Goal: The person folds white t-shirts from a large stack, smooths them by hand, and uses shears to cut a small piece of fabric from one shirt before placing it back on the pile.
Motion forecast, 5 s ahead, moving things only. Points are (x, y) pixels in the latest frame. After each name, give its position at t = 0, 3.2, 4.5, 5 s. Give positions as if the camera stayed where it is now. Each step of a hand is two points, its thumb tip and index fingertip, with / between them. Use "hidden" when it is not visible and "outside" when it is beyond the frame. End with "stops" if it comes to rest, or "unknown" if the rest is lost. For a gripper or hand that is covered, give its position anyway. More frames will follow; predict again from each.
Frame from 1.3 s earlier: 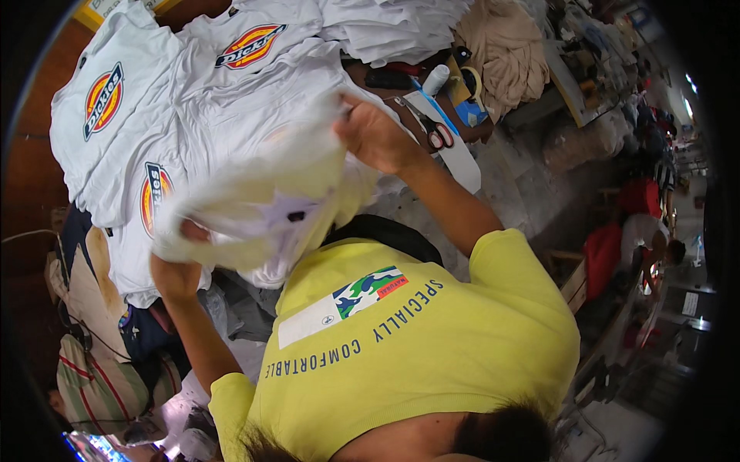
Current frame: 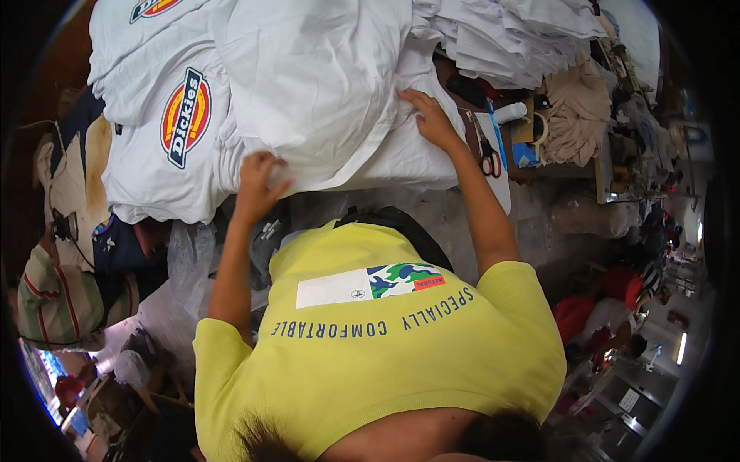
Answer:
white Dickies tank top: (314, 92) hidden (323, 121) (335, 124)

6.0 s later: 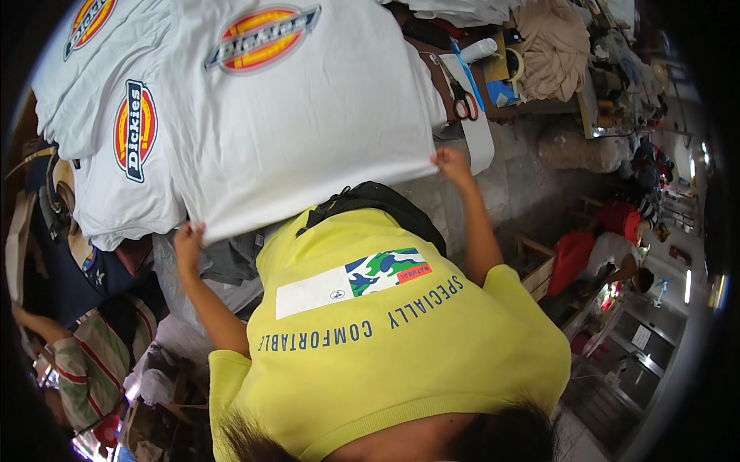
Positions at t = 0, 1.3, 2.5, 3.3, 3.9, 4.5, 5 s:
white Dickies tank top: (298, 110) (293, 108) (311, 166) (279, 190) (296, 114) (304, 115) (305, 124)
left hand: (198, 225)/(198, 226) (179, 195)/(178, 184) (195, 227)/(225, 218) (121, 305)/(129, 271) (183, 97)/(189, 95) (230, 197)/(227, 189) (217, 215)/(214, 211)
right hand: (429, 158)/(432, 158) (437, 114)/(442, 104) (435, 75)/(415, 72) (582, 170)/(544, 133) (393, 33)/(386, 37) (412, 150)/(411, 140) (437, 138)/(440, 138)

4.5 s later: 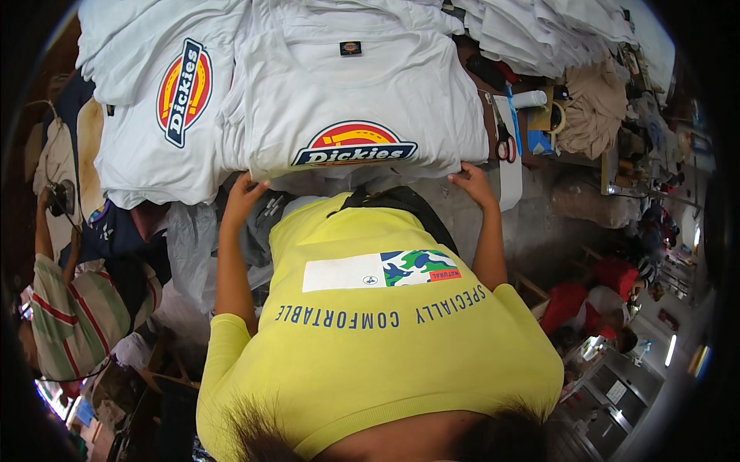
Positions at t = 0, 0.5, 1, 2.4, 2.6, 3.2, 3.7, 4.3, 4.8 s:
left hand: (264, 184)/(262, 175) (248, 199)/(246, 194) (235, 203)/(226, 205) (290, 49)/(275, 45) (287, 41)/(268, 44) (265, 43)/(265, 38) (260, 50)/(282, 52) (278, 38)/(278, 17) (283, 40)/(269, 36)
right hand: (449, 178)/(448, 168) (474, 173)/(476, 172) (473, 178)/(472, 175) (409, 53)/(417, 43) (410, 44)/(418, 41) (417, 41)/(426, 41) (414, 43)/(421, 41) (412, 41)/(420, 37) (407, 42)/(419, 37)

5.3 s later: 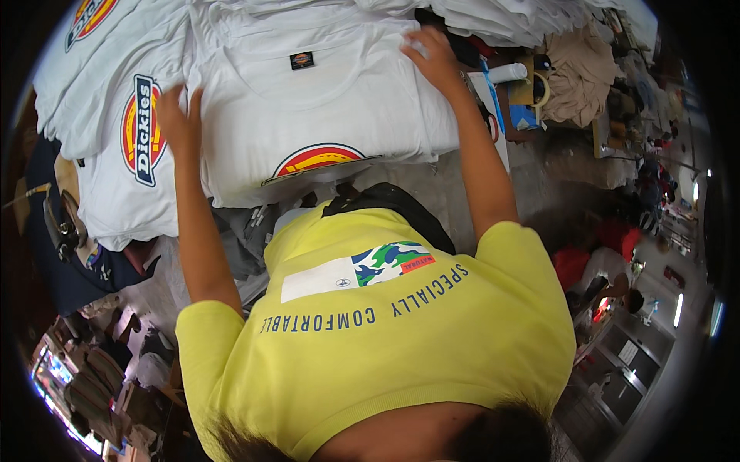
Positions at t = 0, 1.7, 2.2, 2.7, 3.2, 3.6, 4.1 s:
white Dickies tank top: (318, 121) (318, 125) (313, 124) (315, 123) (331, 114) (335, 118) (345, 113)
left hand: (198, 90)/(181, 84) (259, 168)/(250, 148) (233, 73)/(218, 55) (222, 54)/(211, 54) (372, 32)/(367, 24) (410, 40)/(397, 27) (398, 34)/(391, 25)
right hand: (403, 46)/(411, 34) (388, 148)/(388, 121) (365, 44)/(376, 20) (364, 31)/(373, 22) (441, 125)/(441, 125) (423, 160)/(425, 155) (420, 176)/(426, 176)

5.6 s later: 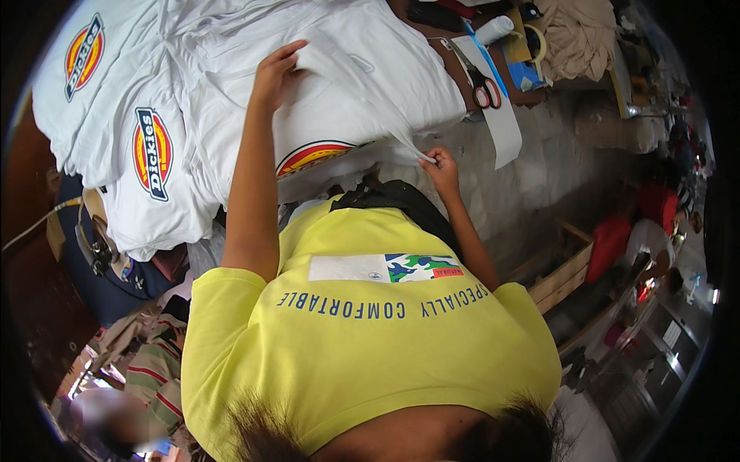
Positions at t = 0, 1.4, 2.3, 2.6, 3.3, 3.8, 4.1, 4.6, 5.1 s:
white Dickies tank top: (318, 115) (277, 142) (279, 144) (284, 135) (307, 118) (301, 121) (292, 131) (233, 94) (117, 68)
left hand: (295, 55)/(306, 42) (283, 227)/(275, 224) (288, 228)/(276, 228) (241, 229)/(231, 231) (203, 78)/(195, 77) (188, 82)/(177, 83) (169, 99)/(162, 104) unknown
right hand: (422, 159)/(430, 154) (266, 60)/(259, 61) (277, 57)/(271, 53) (283, 64)/(266, 47) (351, 34)/(351, 10) (359, 3)/(364, 2) (358, 7)/(365, 4) unknown

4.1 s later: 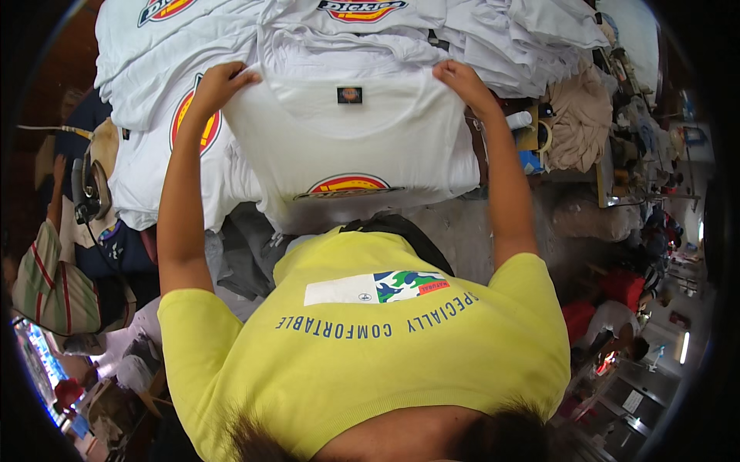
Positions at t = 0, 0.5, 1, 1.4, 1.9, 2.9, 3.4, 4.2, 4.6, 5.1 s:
white Dickies tank top: (349, 156) (347, 100) (365, 18) (348, 119) (350, 127) (353, 132) (354, 121) (345, 114) (343, 113) (353, 164)
left hand: (253, 77)/(240, 79) outside (131, 101)/(126, 80) (275, 217)/(273, 210) (260, 203)/(257, 206) (271, 238)/(268, 237) (245, 117)/(243, 97) (220, 107)/(219, 95) (205, 136)/(203, 115) (179, 234)/(180, 224)
right hand: (433, 77)/(435, 76) outside (577, 82)/(581, 70) (445, 203)/(442, 197) (438, 184)/(441, 184) (432, 220)/(438, 217) (459, 114)/(462, 96) (474, 92)/(475, 86) (503, 128)/(503, 121) (540, 197)/(537, 189)

